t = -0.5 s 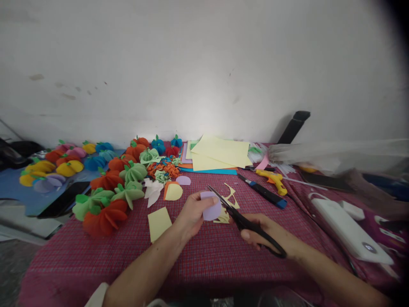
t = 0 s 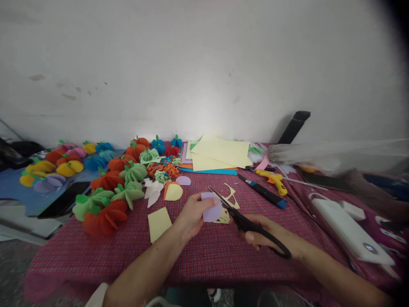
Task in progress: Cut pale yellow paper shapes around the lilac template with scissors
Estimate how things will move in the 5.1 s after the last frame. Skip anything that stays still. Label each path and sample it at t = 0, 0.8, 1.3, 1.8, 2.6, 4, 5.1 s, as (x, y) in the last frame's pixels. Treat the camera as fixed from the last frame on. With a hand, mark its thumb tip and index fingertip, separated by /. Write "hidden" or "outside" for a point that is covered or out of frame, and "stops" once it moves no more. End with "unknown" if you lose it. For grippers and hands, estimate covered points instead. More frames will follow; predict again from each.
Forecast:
black-handled scissors: (242, 222) (243, 221) (248, 213) (239, 204) hidden hidden (245, 212)
lilac paper template: (212, 207) (212, 208) (213, 208) (214, 203) (223, 197) (221, 193) (224, 190)
rounded pale yellow paper cutout: hidden hidden hidden hidden (213, 193) (211, 194) (175, 191)
left hand: (220, 201)/(218, 201) (221, 202)/(219, 202) (220, 201)/(219, 202) (218, 197)/(218, 196) (211, 188)/(216, 193) (215, 193)/(214, 196) (172, 187)/(169, 183)
right hand: (245, 238)/(239, 233) (244, 234)/(245, 236) (246, 222)/(240, 215) (242, 207)/(239, 205) (227, 195)/(230, 202) (228, 190)/(226, 199) (229, 189)/(230, 196)

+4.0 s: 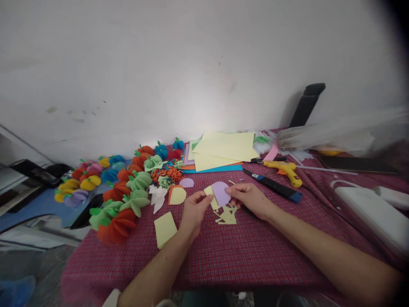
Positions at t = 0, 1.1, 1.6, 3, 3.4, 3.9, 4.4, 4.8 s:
rounded pale yellow paper cutout: (211, 196) (179, 194) stops
folded pale yellow paper rectangle: (166, 229) (166, 229) (166, 229) (167, 233) (166, 231) (195, 200) (213, 186) (213, 188)
left hand: (213, 195)/(214, 197) (175, 191)/(173, 187) (166, 210)/(163, 201) (159, 233)/(175, 223) (159, 234)/(162, 238) (194, 201)/(193, 209) (214, 192)/(215, 193) (212, 193)/(211, 191)
right hand: (227, 190)/(228, 199) (229, 189)/(232, 196) (227, 192)/(230, 199) (225, 197)/(226, 204) (226, 196)/(226, 203) (228, 194)/(229, 199) (228, 195)/(226, 198) (229, 200)/(224, 200)

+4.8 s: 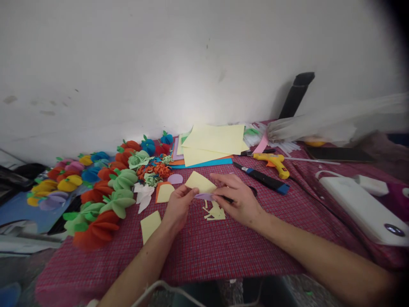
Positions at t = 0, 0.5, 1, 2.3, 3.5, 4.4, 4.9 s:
left hand: (200, 189)/(199, 188) (201, 191)/(201, 187) (200, 191)/(200, 189) (200, 191)/(207, 200) (202, 194)/(211, 196) (208, 195)/(211, 197) (206, 194)/(210, 197)
right hand: (217, 197)/(211, 196) (215, 198)/(212, 198) (215, 203)/(209, 202) (216, 190)/(215, 195) (216, 192)/(215, 194) (215, 191)/(216, 193) (215, 189)/(216, 183)

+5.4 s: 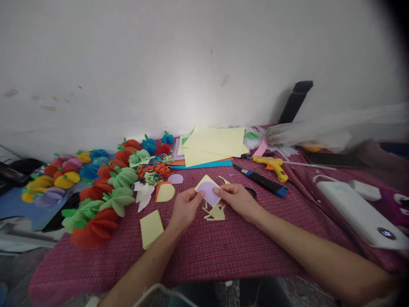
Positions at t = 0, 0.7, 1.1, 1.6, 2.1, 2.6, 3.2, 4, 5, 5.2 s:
folded pale yellow paper rectangle: (206, 184) (208, 189) (204, 187) (202, 186) (203, 185) (204, 186) (207, 185) (205, 192) (201, 192) (198, 189)
left hand: (206, 192)/(209, 196) (206, 193)/(209, 196) (202, 191)/(206, 200) (201, 189)/(206, 194) (201, 189)/(206, 195) (203, 190)/(208, 194) (198, 186)/(206, 191) (210, 196)/(212, 193) (207, 194)/(210, 196) (204, 191)/(205, 191)
right hand: (215, 190)/(214, 199) (215, 195)/(218, 204) (217, 192)/(216, 185) (217, 193)/(211, 183) (217, 193)/(211, 184) (215, 191)/(215, 188) (215, 191)/(218, 199) (213, 198)/(219, 207) (210, 199)/(215, 209) (214, 195)/(214, 200)

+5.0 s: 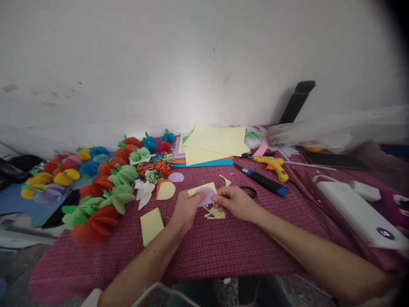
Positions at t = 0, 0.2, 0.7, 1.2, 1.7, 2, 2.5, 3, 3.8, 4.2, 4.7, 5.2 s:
black-handled scissors: (249, 192) (249, 192) (230, 197) (233, 200) (229, 205) (202, 198) (196, 217) (194, 215) (194, 213) (194, 214) (199, 213) (205, 217)
lilac paper template: (205, 197) (203, 193) (189, 187) (179, 185) (170, 184) (167, 183) (174, 185) (175, 186) (175, 187) (175, 187) (176, 187) (181, 190)
folded pale yellow paper rectangle: (202, 190) (200, 187) (185, 182) (175, 179) (165, 179) (163, 179) (169, 180) (170, 180) (170, 181) (170, 181) (171, 182) (176, 183)
left hand: (209, 192)/(211, 194) (205, 189)/(206, 190) (190, 182)/(192, 182) (179, 180)/(180, 178) (169, 179)/(169, 177) (166, 178)/(167, 176) (172, 180)/(172, 178) (173, 181)/(176, 178) (173, 181)/(175, 178) (174, 181)/(175, 178) (175, 181)/(178, 179) (181, 184)/(182, 182)
right hand: (211, 198)/(215, 207) (215, 193)/(215, 199) (245, 201)/(235, 189) (246, 210)/(240, 196) (236, 216)/(239, 218) (209, 218)/(209, 210) (207, 231)/(202, 210) (204, 226)/(200, 208) (204, 225)/(199, 207) (204, 227)/(199, 209) (207, 227)/(203, 213) (215, 229)/(207, 209)

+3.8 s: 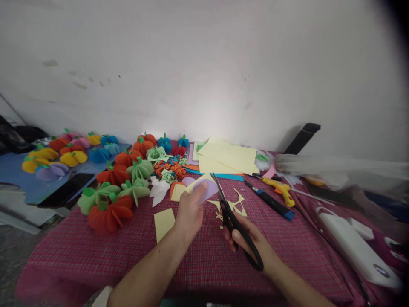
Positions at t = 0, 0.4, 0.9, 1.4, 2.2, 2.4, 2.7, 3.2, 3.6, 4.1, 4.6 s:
black-handled scissors: (229, 217) (230, 218) (234, 218) (239, 222) (239, 221) (242, 221) (244, 222) (244, 222) (244, 221) (246, 222) (256, 223)
lilac paper template: (206, 189) (207, 189) (208, 190) (212, 193) (213, 194) (214, 195) (215, 196) (216, 197) (216, 197) (216, 198) (219, 201)
folded pale yellow paper rectangle: (202, 183) (202, 183) (204, 184) (208, 186) (208, 187) (209, 188) (210, 189) (210, 189) (210, 189) (210, 189) (214, 193)
left hand: (207, 183)/(206, 182) (207, 183)/(206, 182) (209, 184)/(209, 182) (214, 188)/(213, 187) (216, 190)/(214, 188) (216, 190)/(215, 188) (217, 191)/(217, 188) (218, 191)/(218, 190) (219, 192)/(218, 190) (219, 193)/(219, 191) (224, 197)/(224, 195)
right hand: (231, 231)/(222, 214) (232, 232)/(222, 216) (234, 233)/(225, 220) (243, 236)/(231, 217) (240, 233)/(230, 221) (242, 234)/(232, 222) (246, 236)/(234, 220) (244, 236)/(233, 217) (245, 235)/(233, 219) (247, 235)/(234, 220) (261, 238)/(246, 224)

